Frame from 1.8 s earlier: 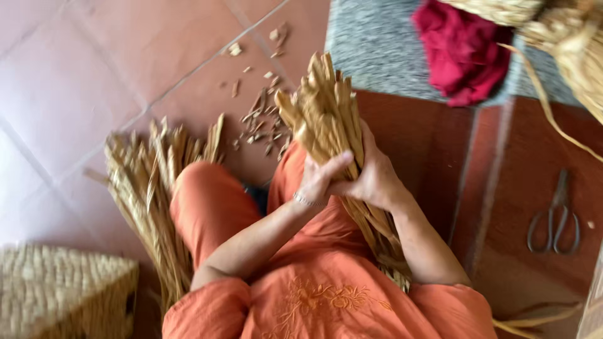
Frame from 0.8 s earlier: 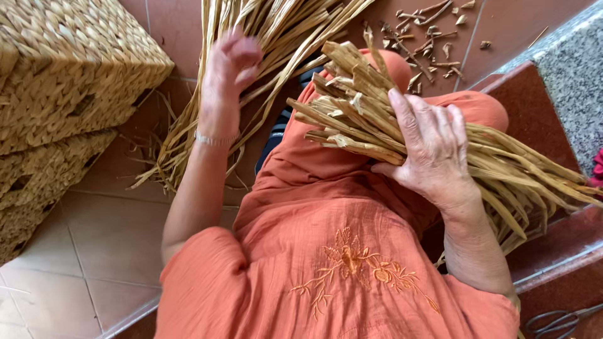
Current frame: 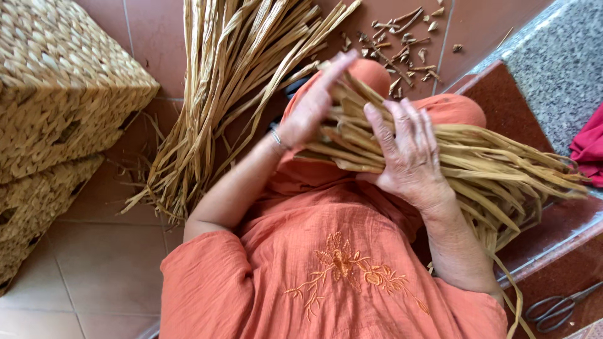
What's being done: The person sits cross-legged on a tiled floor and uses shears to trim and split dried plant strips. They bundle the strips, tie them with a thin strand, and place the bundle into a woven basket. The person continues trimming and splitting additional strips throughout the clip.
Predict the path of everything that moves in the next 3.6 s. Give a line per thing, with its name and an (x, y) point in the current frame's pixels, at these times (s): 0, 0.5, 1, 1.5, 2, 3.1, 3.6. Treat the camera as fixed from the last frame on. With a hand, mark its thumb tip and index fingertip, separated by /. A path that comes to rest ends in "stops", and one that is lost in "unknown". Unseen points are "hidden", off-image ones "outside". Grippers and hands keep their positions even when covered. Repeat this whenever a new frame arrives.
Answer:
bundle of dried plant strips: (443, 155) (437, 157) (435, 156) (447, 134) (440, 140) (452, 133) (454, 125)
left hand: (332, 86)/(347, 58) (319, 109)/(341, 65) (318, 124)/(327, 74) (337, 136)/(329, 120) (332, 127)/(322, 122) (375, 142)/(384, 104) (399, 91)/(427, 31)
right hand: (358, 170)/(372, 105) (370, 152)/(359, 103) (371, 146)/(362, 96) (365, 118)/(399, 57) (358, 147)/(378, 66) (389, 83)/(463, 27) (380, 103)/(428, 31)

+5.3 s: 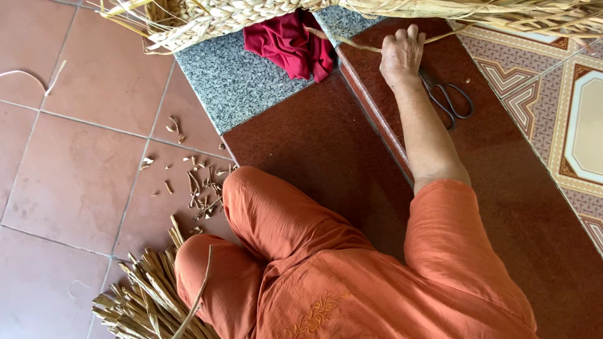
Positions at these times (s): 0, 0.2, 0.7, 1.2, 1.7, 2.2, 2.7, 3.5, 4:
bundle of dried plant strips: hidden (38, 288) (159, 279) (192, 240) (196, 246) (202, 246) (215, 247) (210, 243) (206, 247)
thin dried tying strand: (379, 50) (373, 56) (377, 77) (256, 135) (103, 209) (183, 196) (249, 184) (240, 173) (235, 180)
left hand: outside (35, 270)/(21, 250) (154, 262)/(143, 241) (195, 220)/(186, 208) (207, 200)/(181, 163) (222, 188)/(191, 151) (246, 177)/(214, 165) (272, 187)/(248, 168) (273, 201)/(248, 172)
right hand: (385, 49)/(387, 39) (382, 51)/(381, 37) (318, 90)/(316, 92) (211, 179)/(202, 176) (195, 167)/(184, 162) (217, 168)/(208, 159) (273, 187)/(260, 187) (242, 155)/(245, 156) (242, 150)/(240, 151)

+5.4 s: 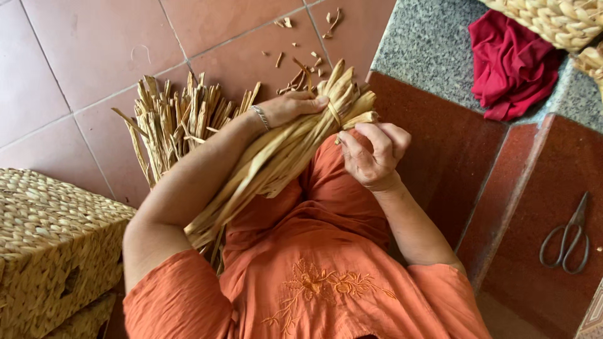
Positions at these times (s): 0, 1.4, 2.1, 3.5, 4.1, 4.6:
bundle of dried plant strips: (273, 155) (261, 143) (261, 141) (260, 147) (254, 151) (248, 150)
thin dried tying strand: (334, 115) (362, 123) (368, 124) (355, 137) (354, 141) (353, 144)
left hand: (327, 99)/(320, 110) (356, 120)/(357, 115) (361, 126)/(360, 120) (351, 140)/(348, 139) (345, 146)/(340, 145) (343, 141)/(336, 138)
right hand: (343, 132)/(344, 132) (364, 126)/(370, 132) (374, 134)/(374, 135) (354, 148)/(358, 143) (360, 151)/(373, 153) (367, 151)/(379, 155)

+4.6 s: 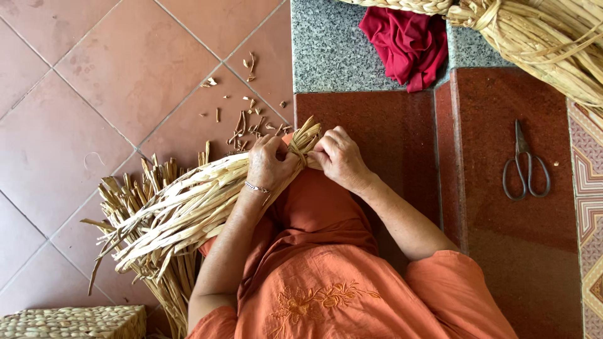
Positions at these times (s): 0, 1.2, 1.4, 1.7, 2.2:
bundle of dried plant strips: (207, 196) (240, 115) (278, 72) (270, 109) (290, 126)
thin dried tying strand: (298, 153) (300, 63) outside outside (376, 51)
left hand: (289, 153)/(282, 154) (306, 116)/(246, 14) (257, 124)/(224, 25) (289, 163)/(236, 81) (278, 149)/(261, 112)
right hand: (311, 153)/(321, 152) (248, 142)/(249, 101) (268, 95)/(268, 64) (283, 91)/(279, 64) (269, 164)/(267, 119)

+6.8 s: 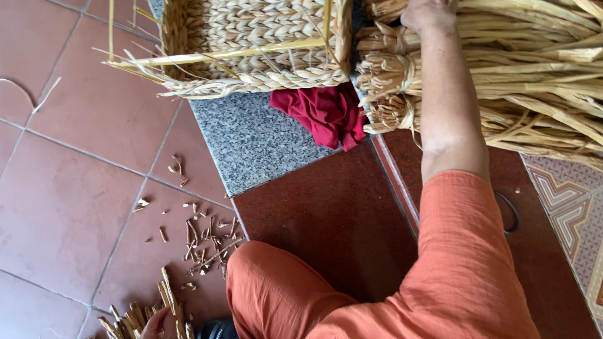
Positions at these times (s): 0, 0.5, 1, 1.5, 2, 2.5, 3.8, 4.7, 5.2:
bundle of dried plant strips: hidden hidden (476, 92) (386, 99) hidden hidden hidden hidden hidden
black metal shears: (509, 212) (509, 212) (509, 212) (509, 212) (509, 212) (509, 212) (509, 212) (488, 190) (321, 279)
single flat dried plant strip: hidden hidden hidden hidden hidden hidden outside (180, 327) (197, 333)
left hand: (175, 298)/(171, 292) (182, 307)/(179, 301) (177, 315)/(173, 310) (191, 306)/(188, 300) (165, 323)/(163, 318) outside (100, 318)/(84, 315) (142, 306)/(144, 299) (165, 301)/(160, 297)

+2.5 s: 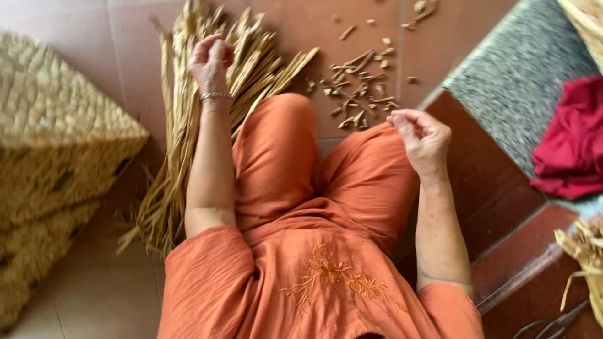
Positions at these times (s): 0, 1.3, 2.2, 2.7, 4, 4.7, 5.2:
black metal shears: outside outside (521, 330) (443, 233) (319, 125) (317, 126) (332, 116)
single flat dried plant strip: hidden (273, 63) (307, 112) (309, 131) (298, 133) (291, 134) (283, 130)
left hand: (220, 33)/(219, 27) (296, 30)/(297, 13) (323, 68)/(325, 66) (336, 89)/(333, 81) (302, 92)/(304, 92) (302, 94)/(303, 99) (283, 82)/(286, 84)
right hand: (396, 116)/(396, 112) (511, 287)/(515, 287) (503, 330)/(535, 337) (462, 252)/(439, 209) (304, 117)/(318, 102) (305, 117)/(313, 113) (329, 101)/(320, 110)

